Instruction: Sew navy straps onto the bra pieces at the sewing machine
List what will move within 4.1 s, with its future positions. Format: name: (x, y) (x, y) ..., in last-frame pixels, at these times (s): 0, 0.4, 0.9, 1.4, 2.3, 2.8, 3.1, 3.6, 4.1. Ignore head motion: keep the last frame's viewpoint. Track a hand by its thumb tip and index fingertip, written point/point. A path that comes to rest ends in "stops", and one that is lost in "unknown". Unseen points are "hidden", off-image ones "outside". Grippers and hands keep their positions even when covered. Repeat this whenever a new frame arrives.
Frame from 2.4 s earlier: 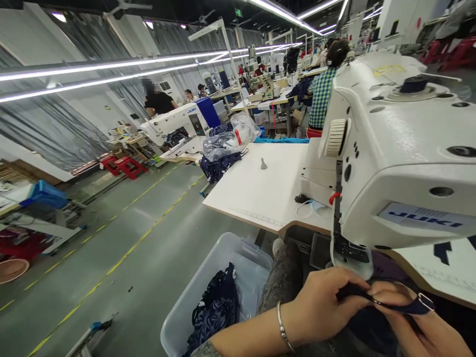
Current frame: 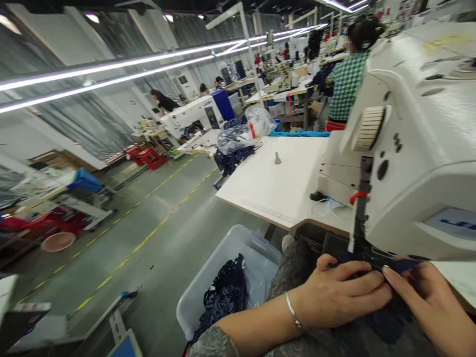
navy patterned bra piece: (387, 312) (403, 288) (409, 287) (410, 285) (380, 306) (356, 308) (369, 321) (375, 311) (370, 309)
navy strap with metal slider: (398, 266) (392, 258) (393, 260) (393, 258) (376, 252) hidden hidden hidden hidden
left hand: (372, 299)/(387, 293) (386, 287)/(391, 271) (386, 283)/(389, 260) (386, 283)/(387, 259) (391, 293)/(384, 265) (322, 273)/(327, 277) (298, 259)/(307, 255) (355, 312)/(356, 315) (370, 323)/(363, 308)
right hand: (386, 264)/(388, 260) (394, 242)/(394, 248) (390, 237)/(379, 227) (390, 235)/(377, 224) unknown

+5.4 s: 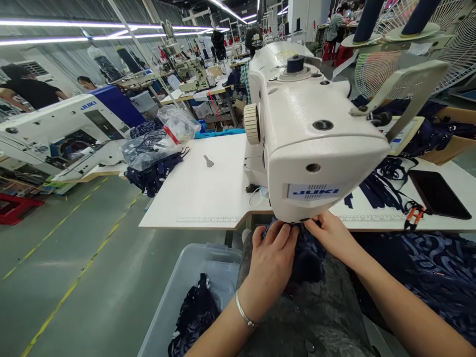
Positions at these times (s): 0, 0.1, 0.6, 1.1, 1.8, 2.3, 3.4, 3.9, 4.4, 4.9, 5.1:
navy patterned bra piece: (305, 256) (306, 255) (306, 254) (304, 253) (309, 254) (307, 251) (306, 255) (305, 255) (334, 263) (311, 275) (302, 269)
left hand: (289, 241)/(299, 229) (290, 242)/(300, 228) (290, 242)/(298, 227) (286, 242)/(294, 227) (302, 253)/(300, 230) (293, 257)/(299, 234) (290, 251)/(294, 230) (287, 252)/(298, 228) (331, 320)/(310, 261) (292, 240)/(297, 239) (292, 235)/(293, 228)
right hand: (304, 216)/(307, 218) (303, 215)/(305, 217) (302, 216)/(304, 220) (300, 218)/(303, 224) (303, 217)/(309, 220) (304, 219)/(307, 220) (302, 217)/(305, 220) (307, 219)/(309, 228) (338, 225)/(335, 220) (358, 193)/(354, 196) (367, 192)/(366, 192)

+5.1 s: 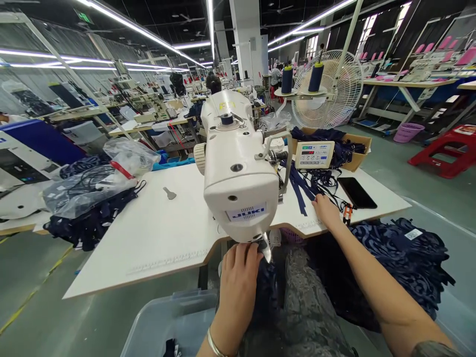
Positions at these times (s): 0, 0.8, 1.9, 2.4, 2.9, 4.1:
navy strap with metal ring: (316, 192) (277, 235) (269, 237) (268, 237) (261, 243) (260, 245)
left hand: (256, 255)/(257, 248) (255, 269)/(265, 258) (259, 267)/(266, 258) (261, 271)/(270, 258) (264, 265)/(265, 251) (262, 266)/(262, 249)
right hand: (314, 201)/(314, 201) (270, 241)/(269, 235) (265, 241)/(264, 235) (266, 241)/(265, 236) (259, 225)/(254, 224) (252, 225)/(249, 220)

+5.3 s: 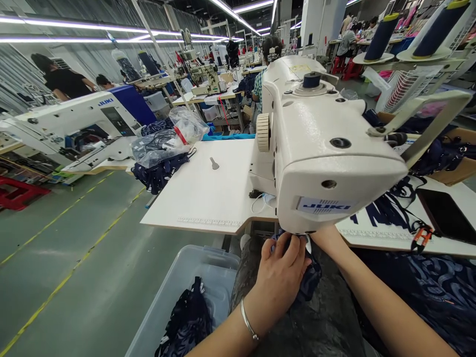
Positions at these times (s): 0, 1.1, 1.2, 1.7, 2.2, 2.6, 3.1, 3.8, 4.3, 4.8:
navy patterned bra piece: (309, 276) (307, 283) (310, 284) (308, 295) (311, 268) (311, 266) (314, 265) (319, 259) (283, 257) (295, 258)
left hand: (306, 257)/(306, 239) (305, 266)/(306, 243) (306, 267)/(308, 243) (295, 270)/(287, 278) (298, 262)/(305, 245) (302, 259)/(305, 240) (304, 258)/(302, 240) (324, 282)/(308, 242) (244, 254)/(255, 233) (288, 261)/(302, 248)
right hand: (298, 216)/(293, 210) (312, 266)/(312, 260) (310, 265)/(309, 259) (311, 265)/(304, 260) (310, 231)/(312, 236) (308, 229)/(311, 230) (309, 230)/(309, 234) (357, 264)/(371, 277) (312, 243)/(315, 245) (315, 241)/(310, 234)

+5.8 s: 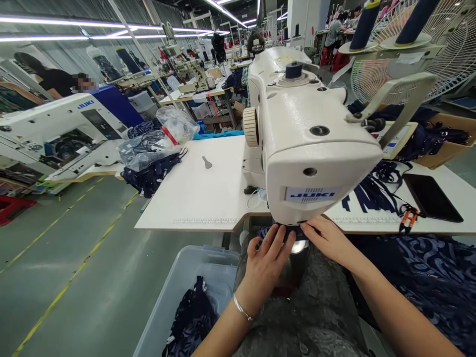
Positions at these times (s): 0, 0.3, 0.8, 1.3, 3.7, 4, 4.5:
navy patterned bra piece: (289, 246) (287, 245) (288, 244) (287, 241) (335, 270) (306, 275) (303, 281)
navy strap with metal ring: hidden hidden hidden hidden (222, 243) (297, 252) (294, 254)
left hand: (281, 249)/(293, 235) (282, 249)/(294, 234) (282, 249)/(294, 234) (280, 250)/(290, 235) (163, 228)/(167, 235) (286, 252)/(286, 257) (288, 258)/(294, 259)
right hand: (301, 222)/(303, 234) (302, 222)/(303, 233) (301, 222)/(301, 233) (299, 222)/(305, 236) (394, 225)/(390, 224) (312, 257)/(304, 254) (309, 261)/(298, 252)

